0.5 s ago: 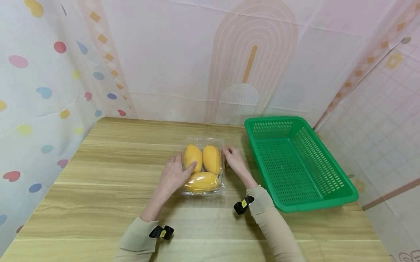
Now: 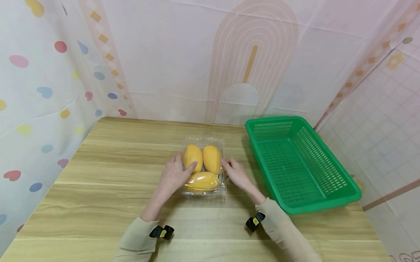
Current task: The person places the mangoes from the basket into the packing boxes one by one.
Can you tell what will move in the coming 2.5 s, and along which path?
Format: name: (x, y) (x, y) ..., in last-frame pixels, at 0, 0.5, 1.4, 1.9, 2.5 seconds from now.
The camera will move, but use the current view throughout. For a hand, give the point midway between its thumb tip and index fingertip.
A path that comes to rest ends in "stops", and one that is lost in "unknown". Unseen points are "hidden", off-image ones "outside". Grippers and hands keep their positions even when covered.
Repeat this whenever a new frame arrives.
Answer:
right hand: (213, 163) (213, 181) (209, 190) stops

